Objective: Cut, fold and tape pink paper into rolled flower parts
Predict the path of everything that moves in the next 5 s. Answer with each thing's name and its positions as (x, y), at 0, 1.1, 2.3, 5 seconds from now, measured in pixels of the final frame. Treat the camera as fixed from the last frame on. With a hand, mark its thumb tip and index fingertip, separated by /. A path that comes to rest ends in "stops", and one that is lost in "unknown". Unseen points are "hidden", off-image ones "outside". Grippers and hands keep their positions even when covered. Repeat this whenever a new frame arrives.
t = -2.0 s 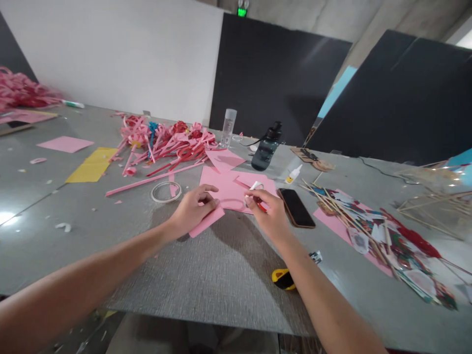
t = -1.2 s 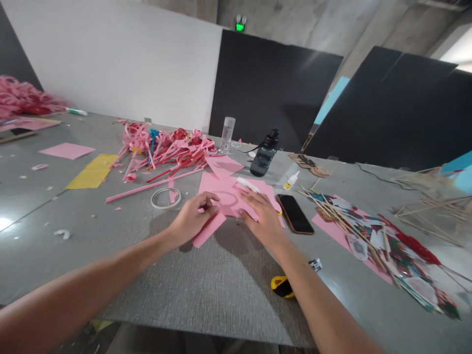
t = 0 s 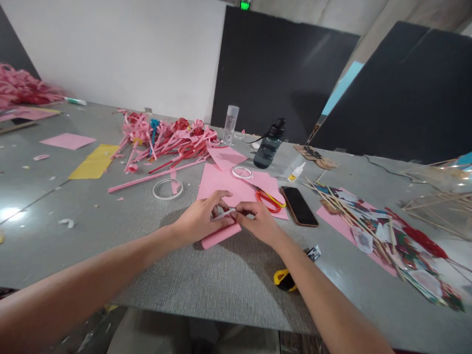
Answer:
small rolled pink paper: (221, 234) (230, 214) (226, 219) (230, 214)
short white tape strip: (226, 213) (230, 206) (228, 210) (229, 203)
left hand: (230, 218)/(231, 197) (221, 200)/(220, 206) (216, 208)/(216, 209) unknown
right hand: (233, 213)/(238, 222) (240, 202)/(241, 208) (237, 208)/(238, 214) (241, 206)/(244, 214)

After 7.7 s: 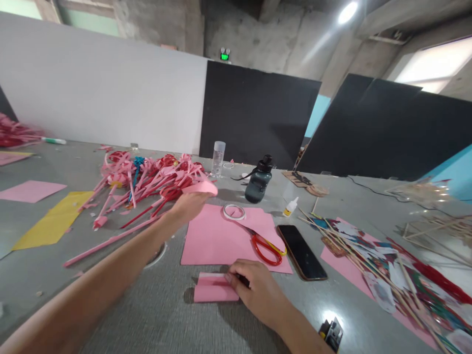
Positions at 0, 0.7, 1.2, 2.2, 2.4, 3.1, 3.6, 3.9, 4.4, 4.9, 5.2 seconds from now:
small rolled pink paper: (217, 289) (216, 289) (214, 293) (214, 293) (213, 294) (217, 288) (211, 283) (210, 298) (208, 288) stops
fan-shaped pink paper piece: (202, 189) (217, 196) (204, 190) (213, 192) (205, 190) stops
short white tape strip: (214, 275) (212, 275) (211, 278) (210, 279) (210, 279) (213, 276) (212, 276) (209, 284) (209, 276) (210, 277) (213, 274)
left hand: (200, 200)/(211, 193) (205, 206)/(217, 205) (203, 206)/(206, 198) (206, 208)/(210, 203) (203, 206)/(203, 197) (206, 184)/(209, 185) outside outside outside/(245, 344) outside/(244, 345) outside/(243, 345)
right hand: (229, 275)/(228, 287) (228, 276)/(227, 287) (227, 278)/(226, 290) (226, 278)/(225, 289) (226, 278)/(226, 290) (229, 275)/(228, 285) (234, 279)/(236, 290) (225, 287)/(231, 294) (234, 279)/(217, 268) (231, 274)/(224, 277) (234, 270)/(229, 266)

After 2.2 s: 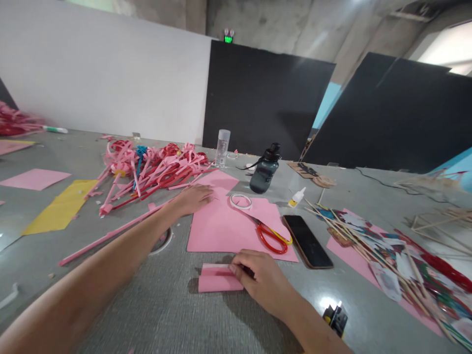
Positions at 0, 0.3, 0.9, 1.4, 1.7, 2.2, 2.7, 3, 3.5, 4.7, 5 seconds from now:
small rolled pink paper: (221, 279) (221, 280) (224, 275) (218, 270) (218, 283) (216, 275) (217, 276) (219, 275) (217, 272) (222, 292) (222, 291)
left hand: (211, 198)/(215, 193) (208, 196)/(208, 187) (212, 173)/(215, 174) outside outside/(265, 347) outside/(253, 327) outside/(251, 328) outside/(250, 328) (237, 350)/(253, 321) (243, 353)/(251, 350) (244, 348)/(251, 346)
right hand: (233, 265)/(232, 276) (234, 266)/(233, 277) (236, 262)/(235, 272) (241, 266)/(243, 277) (232, 274)/(238, 280) (241, 266)/(224, 256) (238, 261)/(230, 264) (241, 257)/(236, 254) (242, 259)/(234, 259) (233, 278)/(220, 280) (233, 277)/(218, 278)

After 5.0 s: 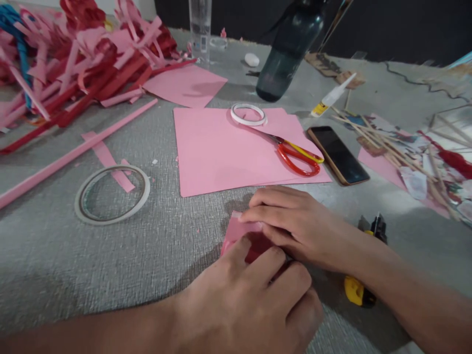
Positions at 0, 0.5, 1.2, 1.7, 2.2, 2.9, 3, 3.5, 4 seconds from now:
left hand: (300, 299)/(303, 289) (302, 303)/(299, 288) (299, 303)/(295, 291) (302, 305)/(294, 294) (304, 298)/(288, 295) (303, 300)/(290, 292) (305, 299)/(290, 292) (300, 289)/(291, 292) (300, 283)/(292, 291)
right hand: (263, 218)/(239, 222) (256, 219)/(235, 219) (250, 216)/(233, 217) stops

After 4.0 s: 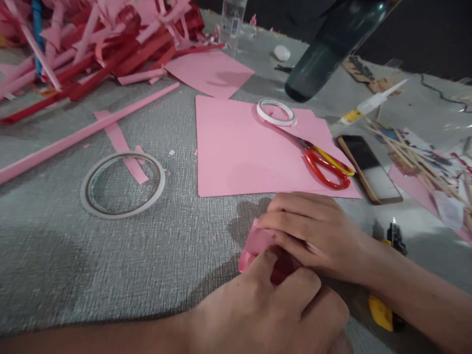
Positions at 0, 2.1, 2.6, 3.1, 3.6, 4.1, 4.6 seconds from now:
small rolled pink paper: (263, 247) (285, 264) (284, 267) (285, 254) (286, 242) (256, 237) (277, 244)
right hand: (272, 226)/(256, 226) (278, 227)/(258, 229) (276, 231)/(256, 229) (333, 189)/(305, 172) (470, 125)/(465, 89) (285, 248)/(249, 219) (323, 215)/(280, 190)

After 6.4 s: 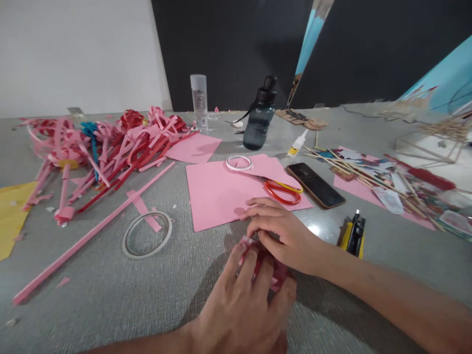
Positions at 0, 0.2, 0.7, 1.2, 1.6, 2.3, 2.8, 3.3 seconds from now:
black smartphone: (315, 185) (315, 185) (311, 180) (309, 181) (323, 164) (267, 199) stops
left hand: (283, 312)/(288, 271) (282, 308)/(284, 272) (284, 315)/(283, 274) (288, 321)/(287, 276) (287, 313)/(285, 276) (288, 303)/(280, 276) (286, 309)/(284, 276) (288, 315)/(289, 270)
right hand: (263, 230)/(247, 240) (263, 232)/(246, 242) (293, 184)/(287, 180) (308, 190)/(308, 180) (322, 162)/(318, 162) (274, 202)/(264, 185) (273, 203)/(266, 181) (277, 207)/(270, 179)

